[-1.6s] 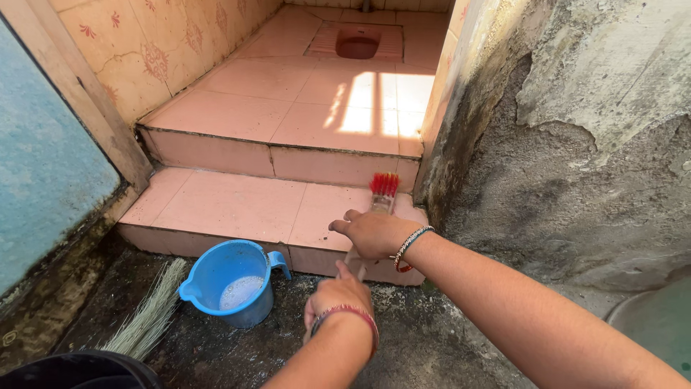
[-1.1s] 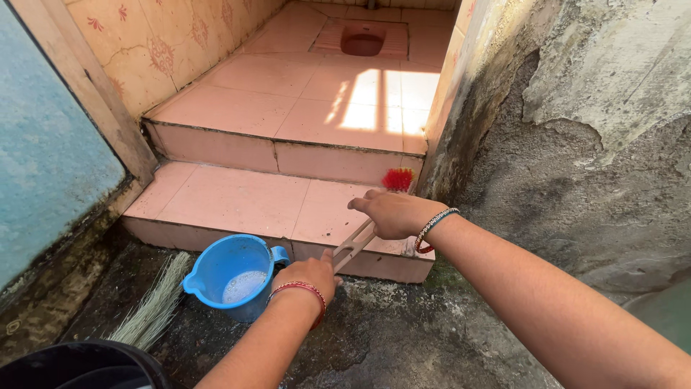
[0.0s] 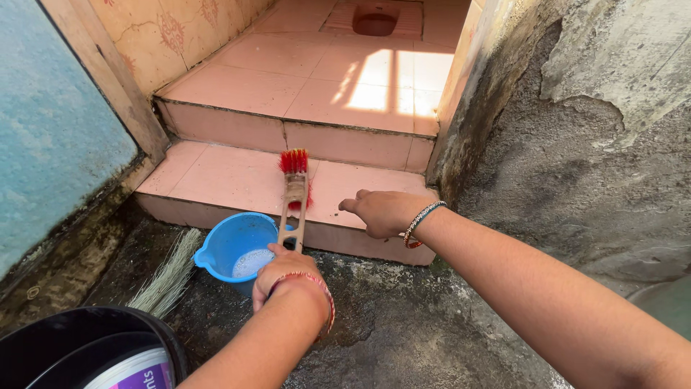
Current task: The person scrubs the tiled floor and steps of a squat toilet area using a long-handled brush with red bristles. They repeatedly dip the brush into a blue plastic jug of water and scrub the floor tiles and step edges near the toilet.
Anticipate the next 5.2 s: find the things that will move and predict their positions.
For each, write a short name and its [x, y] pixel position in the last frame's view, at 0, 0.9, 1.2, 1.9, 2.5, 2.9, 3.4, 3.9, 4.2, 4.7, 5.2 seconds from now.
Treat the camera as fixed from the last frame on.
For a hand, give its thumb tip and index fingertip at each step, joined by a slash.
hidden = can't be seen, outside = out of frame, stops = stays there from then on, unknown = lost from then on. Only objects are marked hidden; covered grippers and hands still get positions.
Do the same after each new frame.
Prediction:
long-handled brush with red bristles: [293, 216] [374, 204] [306, 207] [315, 195] [367, 171] [380, 180] [345, 193] [360, 202] [356, 211] [332, 200] [426, 217]
left hand: [299, 311]/[283, 256] [334, 234]/[347, 208] [352, 231]/[354, 201] [342, 201]/[351, 195] [380, 184]/[389, 168] [403, 211]/[399, 175] [361, 204]/[369, 183] [375, 210]/[379, 202] [379, 220]/[382, 196] [348, 214]/[351, 191] [451, 240]/[446, 209]
right hand: [376, 227]/[344, 208] [403, 245]/[409, 219] [380, 235]/[368, 216] [402, 219]/[364, 196] [449, 178]/[415, 179] [439, 204]/[444, 209] [447, 209]/[402, 201] [460, 212]/[418, 213] [471, 221]/[424, 219] [414, 230]/[399, 233] [529, 244]/[515, 239]

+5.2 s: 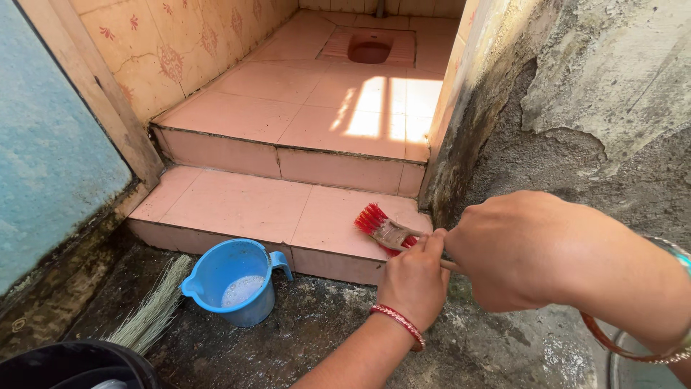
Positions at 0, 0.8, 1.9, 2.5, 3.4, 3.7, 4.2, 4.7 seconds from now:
long-handled brush with red bristles: [416, 242] [376, 226] [415, 221] [421, 224] [422, 231] [422, 239] [430, 254] [390, 243]
left hand: [443, 264]/[438, 233] [389, 257]/[399, 238] [427, 260]/[435, 232] [432, 259]/[435, 237] [424, 262]/[436, 245] [426, 278]/[436, 257] [435, 283]/[443, 276] [403, 273]/[404, 258]
right hand: [516, 274]/[504, 269] [420, 295]/[420, 285] [455, 316]/[454, 303] [464, 315]/[471, 317] [447, 324]/[457, 323] [421, 324]/[459, 339] [415, 315]/[446, 330] [405, 321]/[426, 317]

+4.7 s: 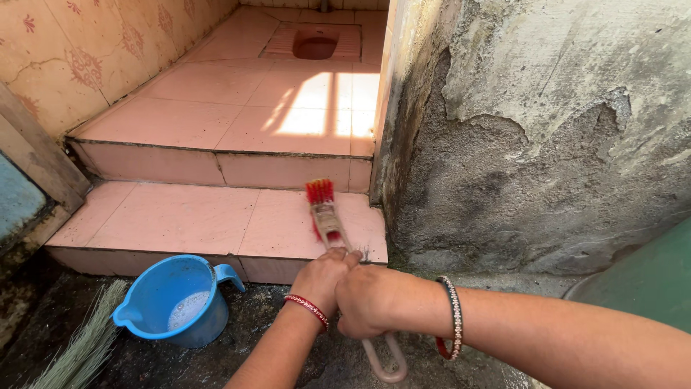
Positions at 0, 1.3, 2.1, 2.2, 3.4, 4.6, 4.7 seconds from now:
long-handled brush with red bristles: [338, 246] [333, 224] [281, 224] [285, 225] [289, 240] [314, 269] [322, 260]
left hand: [354, 275]/[355, 259] [290, 308]/[280, 291] [280, 292]/[274, 271] [279, 294]/[272, 273] [297, 244]/[311, 257] [307, 289]/[293, 265] [323, 284]/[306, 267]
right hand: [354, 325]/[376, 318] [370, 251]/[364, 241] [332, 237]/[319, 231] [331, 237]/[317, 231] [324, 289]/[325, 277] [347, 248]/[341, 246] [345, 242]/[343, 240]

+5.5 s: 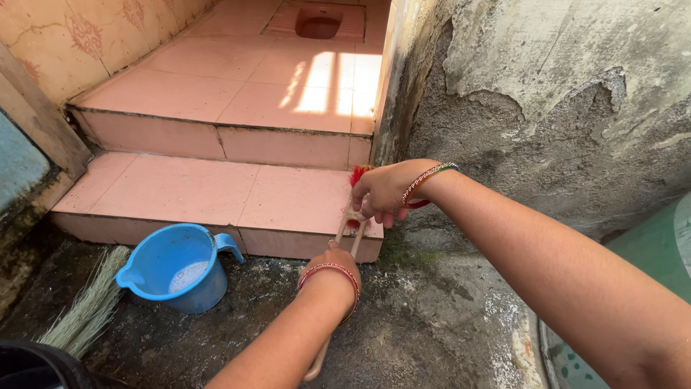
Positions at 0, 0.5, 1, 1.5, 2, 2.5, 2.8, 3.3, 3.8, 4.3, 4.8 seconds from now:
long-handled brush with red bristles: [344, 243] [345, 251] [359, 254] [336, 245] [332, 258] [336, 237] [366, 245] [379, 258] [371, 265] [344, 234] [353, 232]
left hand: [343, 269]/[325, 249] [343, 275]/[323, 247] [363, 290]/[335, 253] [356, 293]/[323, 251] [338, 281]/[309, 257] [340, 266]/[315, 240] [373, 283]/[343, 254] [390, 299]/[358, 262] [374, 306]/[347, 274] [335, 263]/[322, 237] [356, 263]/[329, 236]
right hand: [367, 220]/[363, 217] [363, 229]/[357, 223] [362, 226]/[354, 221] [355, 228]/[353, 222] [356, 226]/[352, 217] [367, 212]/[362, 198] [377, 206]/[371, 198] [371, 196]/[369, 186] [370, 209]/[368, 200] [372, 202]/[372, 190] [373, 186]/[374, 177]

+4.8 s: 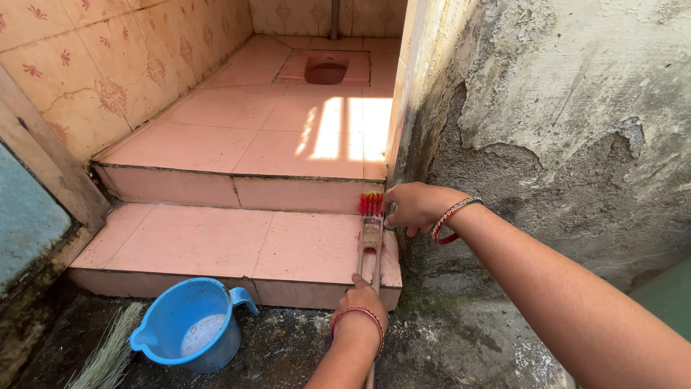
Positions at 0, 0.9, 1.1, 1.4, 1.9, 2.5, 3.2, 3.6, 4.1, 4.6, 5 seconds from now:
long-handled brush with red bristles: [369, 270] [320, 286] [315, 280] [265, 294] [281, 301] [317, 300] [309, 258] [349, 210] [327, 205] [298, 216] [325, 242]
left hand: [373, 304]/[345, 275] [327, 311]/[299, 286] [314, 299]/[291, 283] [272, 319]/[247, 305] [286, 326]/[260, 305] [321, 331]/[296, 308] [318, 264]/[323, 262] [340, 273]/[329, 238] [357, 240]/[356, 202] [329, 232]/[320, 216] [331, 239]/[331, 237]
right hand: [389, 225]/[389, 215] [368, 249]/[367, 234] [351, 258]/[351, 242] [349, 261]/[348, 245] [344, 264]/[342, 247] [344, 278]/[339, 258] [338, 306]/[344, 271] [415, 215]/[399, 214] [374, 208]/[374, 203] [372, 231]/[335, 225] [387, 252]/[353, 243]

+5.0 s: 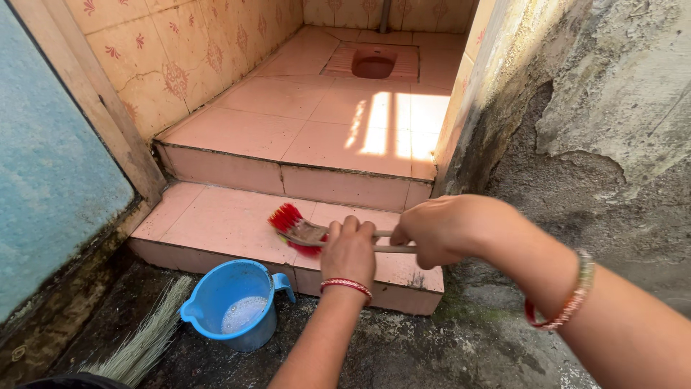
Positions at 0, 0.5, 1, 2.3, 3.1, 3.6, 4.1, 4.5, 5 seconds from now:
long-handled brush with red bristles: [367, 240] [449, 255] [449, 282] [332, 231] [336, 232] [402, 240] [436, 290] [462, 312] [504, 321]
left hand: [371, 237]/[371, 236] [444, 252]/[441, 247] [441, 282]/[442, 272] [348, 251]/[345, 223] [356, 251]/[358, 233] [419, 256]/[423, 246] [454, 311]/[450, 293] [512, 331]/[477, 323] [546, 347]/[512, 332]
right hand: [435, 258]/[398, 244] [533, 269]/[487, 267] [540, 337]/[527, 322] [368, 269]/[369, 262] [391, 278]/[386, 268] [461, 290]/[452, 283] [538, 364]/[500, 331] outside/[509, 349] outside/[567, 384]

